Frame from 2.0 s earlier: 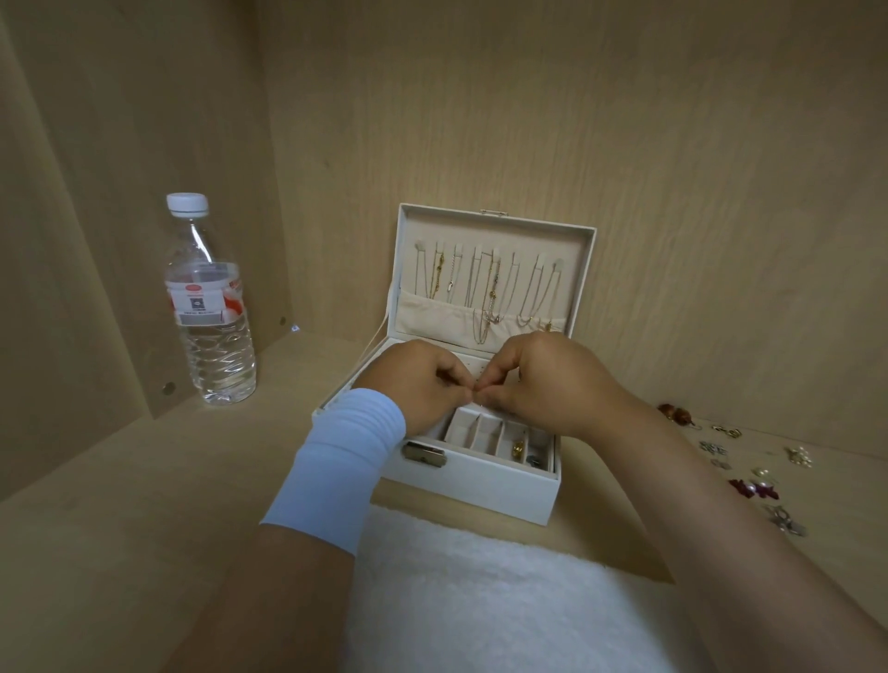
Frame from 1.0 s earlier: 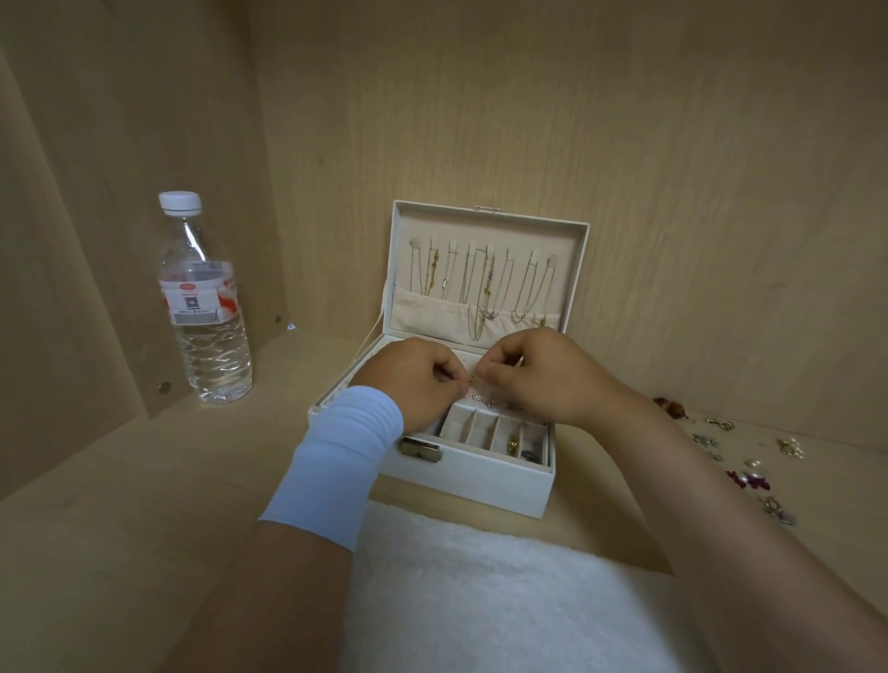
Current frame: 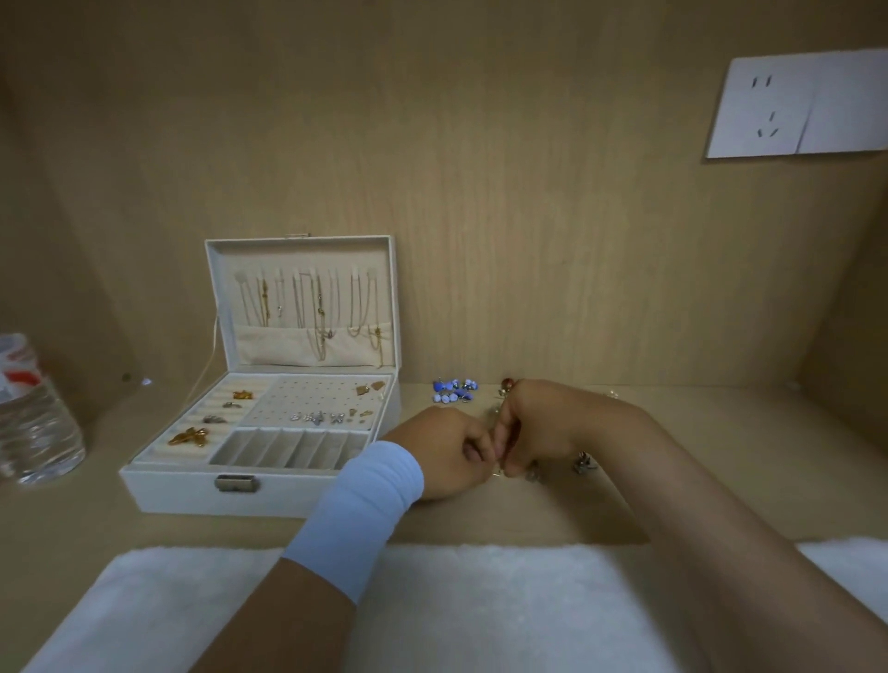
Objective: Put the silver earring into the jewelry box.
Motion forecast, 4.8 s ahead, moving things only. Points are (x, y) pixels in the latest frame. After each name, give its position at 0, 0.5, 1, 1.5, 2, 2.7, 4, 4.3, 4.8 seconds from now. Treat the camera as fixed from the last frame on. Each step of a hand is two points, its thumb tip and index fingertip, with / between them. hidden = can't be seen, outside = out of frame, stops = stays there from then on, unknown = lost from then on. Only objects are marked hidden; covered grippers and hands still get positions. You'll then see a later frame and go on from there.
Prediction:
tiny stud earring: (501, 473) (490, 468) (425, 399) (275, 354) (264, 357) (263, 412) (294, 419) stops
tiny stud earring: (495, 473) (484, 465) (417, 395) (272, 359) (264, 364) (237, 367) (250, 374) (265, 369) (262, 408)
left hand: (485, 463)/(495, 468) (477, 448)/(480, 461) (414, 396)/(422, 392) (274, 366)/(280, 362) (263, 368)/(270, 368) (229, 369)/(241, 360) (253, 376)/(252, 357) (250, 384)/(260, 373) (252, 410)/(263, 406)
right hand: (510, 477)/(497, 463) (491, 464)/(487, 464) (430, 394)/(421, 397) (280, 364)/(278, 354) (262, 367)/(263, 355) (262, 400)/(267, 404) (250, 380)/(250, 373) (268, 367)/(268, 367) (271, 394)/(269, 399)

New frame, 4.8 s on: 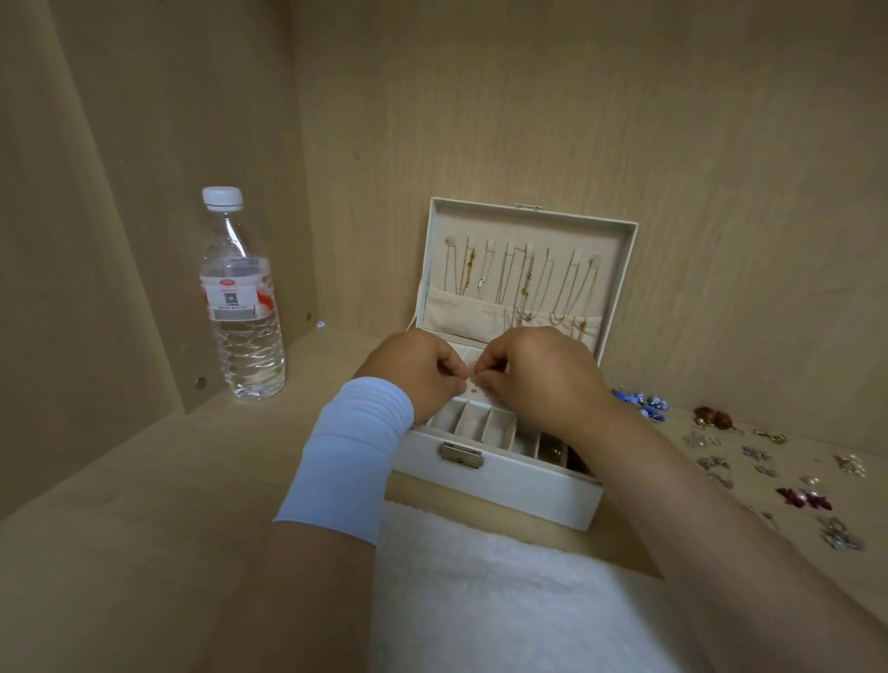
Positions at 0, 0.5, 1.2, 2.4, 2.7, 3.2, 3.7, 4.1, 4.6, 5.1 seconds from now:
small silver earring: (755, 515) (755, 515) (755, 515) (743, 514) (735, 505) (667, 409) (497, 355) (481, 373) (480, 379) (486, 392)
small silver earring: (748, 512) (748, 512) (748, 512) (748, 512) (739, 497) (640, 392) (489, 332) (484, 328) (484, 333) (486, 338)
left hand: (459, 378)/(470, 377) (455, 373)/(474, 371) (597, 375)/(616, 372) (753, 506)/(747, 504) (735, 488)/(738, 491) (641, 394)/(647, 385) (483, 334)/(493, 327) (479, 332)/(480, 327) (480, 338)/(487, 330) (479, 339)/(481, 318)
right hand: (482, 367)/(475, 371) (479, 365)/(475, 377) (663, 354)/(653, 369) (764, 524)/(751, 486) (762, 508)/(752, 498) (685, 408)/(680, 414) (499, 355)/(494, 358) (487, 381)/(479, 365) (493, 385)/(475, 373) (489, 341)/(489, 335)

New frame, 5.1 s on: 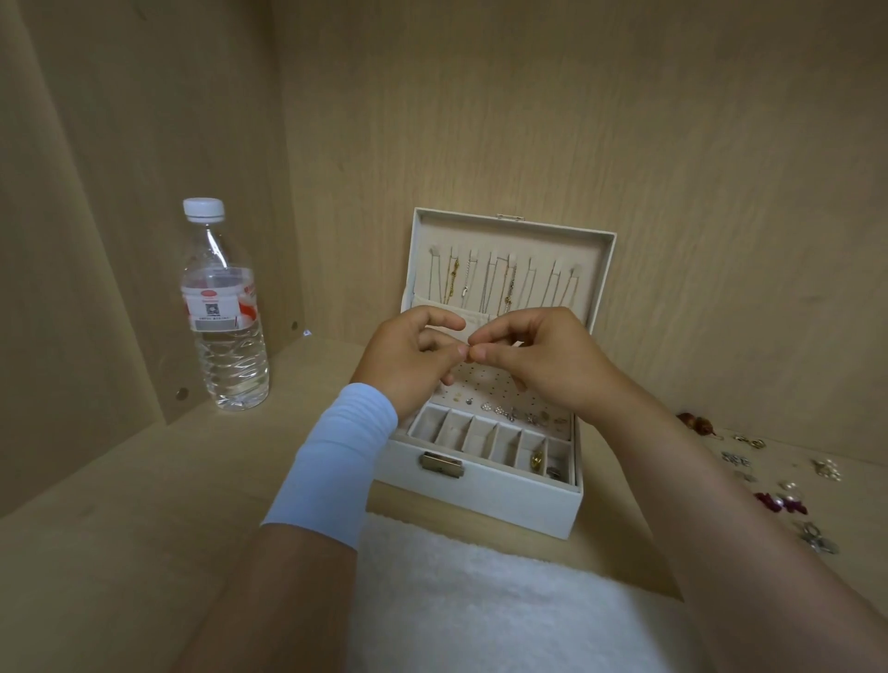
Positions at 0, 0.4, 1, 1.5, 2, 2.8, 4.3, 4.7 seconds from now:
small silver earring: (468, 347) (470, 375) (466, 390) (467, 402) (467, 402) (467, 402) hidden hidden
silver loop earring: (754, 546) (754, 546) (754, 546) (754, 546) (754, 546) (732, 539) (444, 344) (443, 384)
silver loop earring: (742, 542) (742, 542) (742, 542) (742, 542) (742, 542) (724, 530) (439, 347) (429, 342)
left hand: (461, 349)/(463, 327) (456, 371)/(467, 375) (456, 379)/(462, 389) (455, 368)/(466, 379) (701, 468)/(716, 475) (728, 529)/(747, 536) (444, 348)/(442, 351) (425, 342)/(428, 344)
right hand: (471, 350)/(471, 345) (474, 377)/(473, 380) (472, 390)/(464, 388) (485, 365)/(480, 373) (736, 489)/(726, 488) (744, 543)/(726, 521) (442, 348)/(447, 340) (448, 379)/(448, 384)

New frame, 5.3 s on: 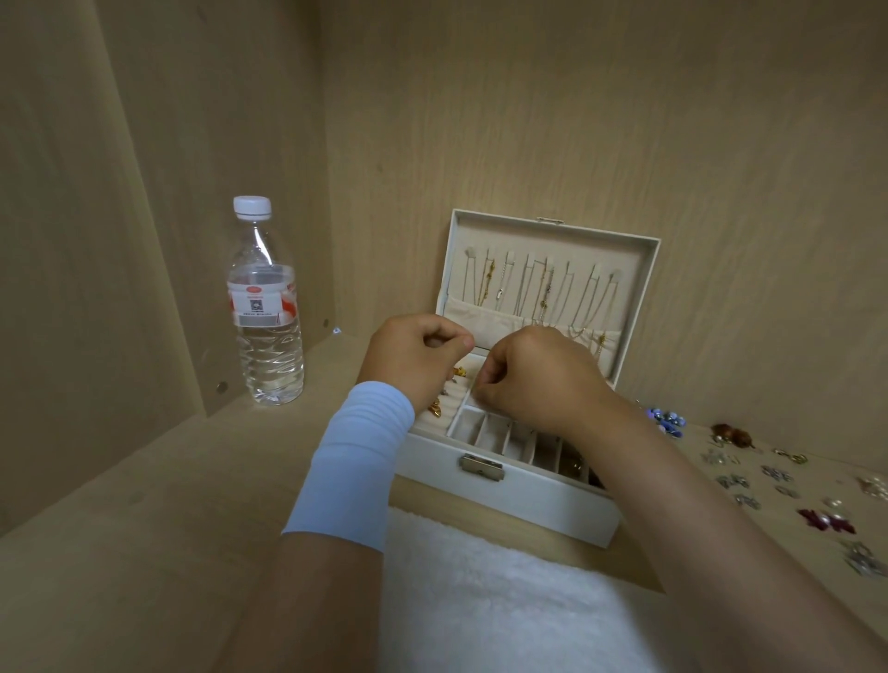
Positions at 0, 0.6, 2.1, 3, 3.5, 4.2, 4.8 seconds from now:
silver loop earring: (470, 339) (471, 340) (490, 327) (480, 386) (489, 396) stops
left hand: (467, 337)/(473, 339) (467, 337)/(472, 339) (484, 326)/(490, 324) (472, 384)/(476, 398) (469, 377)/(478, 390) (670, 409)/(678, 407) (877, 574)/(840, 546)
right hand: (483, 381)/(488, 393) (482, 385)/(487, 396) (494, 331)/(490, 331) (484, 379)/(484, 381) (491, 364)/(487, 383) (701, 411)/(699, 418) (887, 554)/(851, 538)

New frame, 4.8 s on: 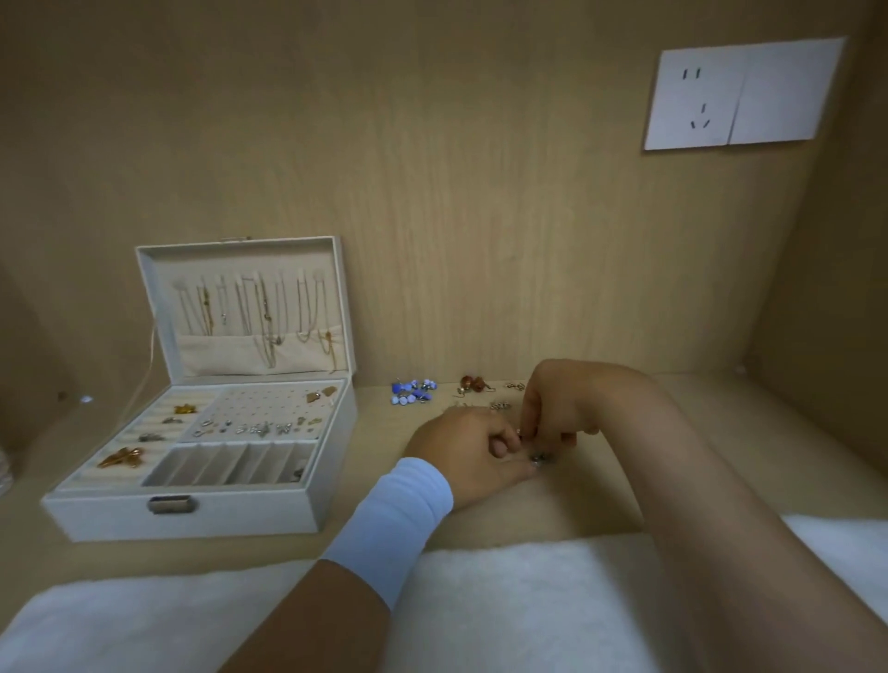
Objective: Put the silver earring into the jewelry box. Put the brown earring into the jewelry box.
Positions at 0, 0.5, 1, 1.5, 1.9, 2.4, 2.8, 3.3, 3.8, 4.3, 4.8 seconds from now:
silver crystal drop earring: (538, 457) (510, 451) (455, 412) (305, 411) (250, 442) (248, 475) stops
silver crystal drop earring: (534, 459) (502, 454) (430, 407) (253, 411) (246, 427) (244, 435) (241, 432) (248, 462) (254, 470) stops
left hand: (535, 466)/(518, 453) (503, 455)/(503, 456) (430, 387)/(431, 398) (251, 398)/(256, 396) (244, 419)/(243, 412) (251, 414)/(244, 418) (231, 396)/(236, 410) (245, 446)/(229, 462) (232, 450)/(213, 474) (394, 385)/(397, 392) (413, 409)/(396, 409)
right hand: (547, 447)/(527, 443) (512, 452)/(521, 447) (453, 405)/(456, 407) (301, 402)/(304, 404) (239, 434)/(244, 433) (245, 443)/(243, 428) (242, 437)/(248, 428) (247, 438)/(247, 452) (250, 434)/(250, 447) (424, 376)/(414, 378) (418, 393)/(424, 399)

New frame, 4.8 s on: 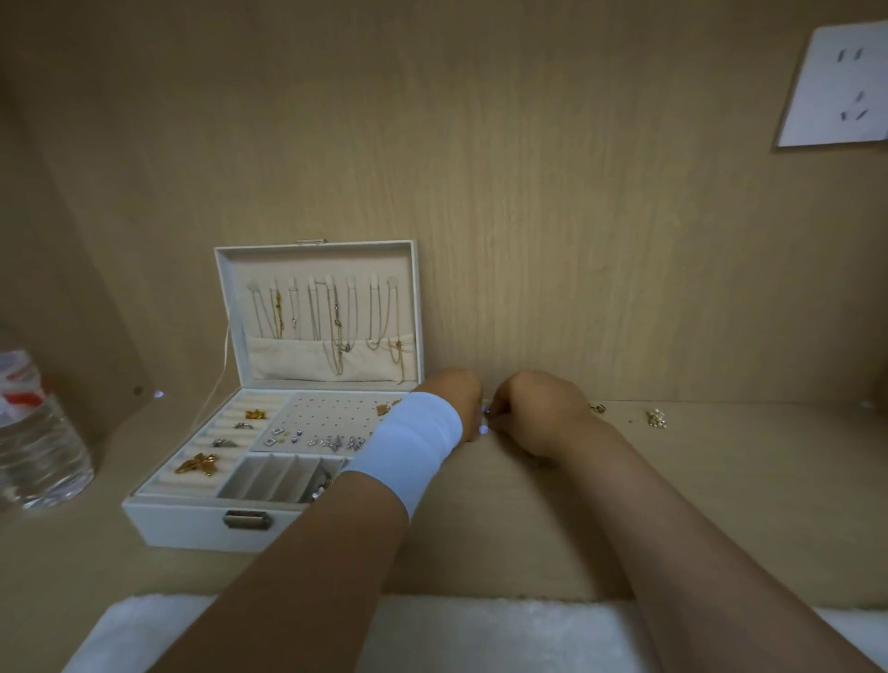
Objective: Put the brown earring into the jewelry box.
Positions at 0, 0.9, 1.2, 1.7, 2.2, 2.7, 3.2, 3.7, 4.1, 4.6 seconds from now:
blue beaded earring: (483, 425) (272, 447) (250, 473) (240, 486) (238, 494) hidden hidden hidden (242, 489) (242, 489)
blue beaded earring: (490, 413) (349, 433) (288, 444) (271, 454) (267, 450) (267, 447) (266, 446) (264, 447) (250, 463) (244, 473)
left hand: (482, 427)/(462, 425) (270, 414)/(270, 425) (247, 443)/(250, 452) (257, 459)/(257, 454) (242, 474)/(248, 478) (266, 478)/(246, 478) (282, 476)/(245, 473) (261, 472)/(243, 470) (245, 474)/(240, 487) (229, 451)/(243, 446)
right hand: (489, 411)/(493, 416) (348, 404)/(344, 410) (274, 413)/(270, 418) (253, 424)/(252, 424) (254, 416)/(248, 417) (257, 407)/(254, 410) (257, 403)/(254, 406) (259, 408)/(254, 411) (246, 433)/(244, 432) (242, 450)/(249, 469)

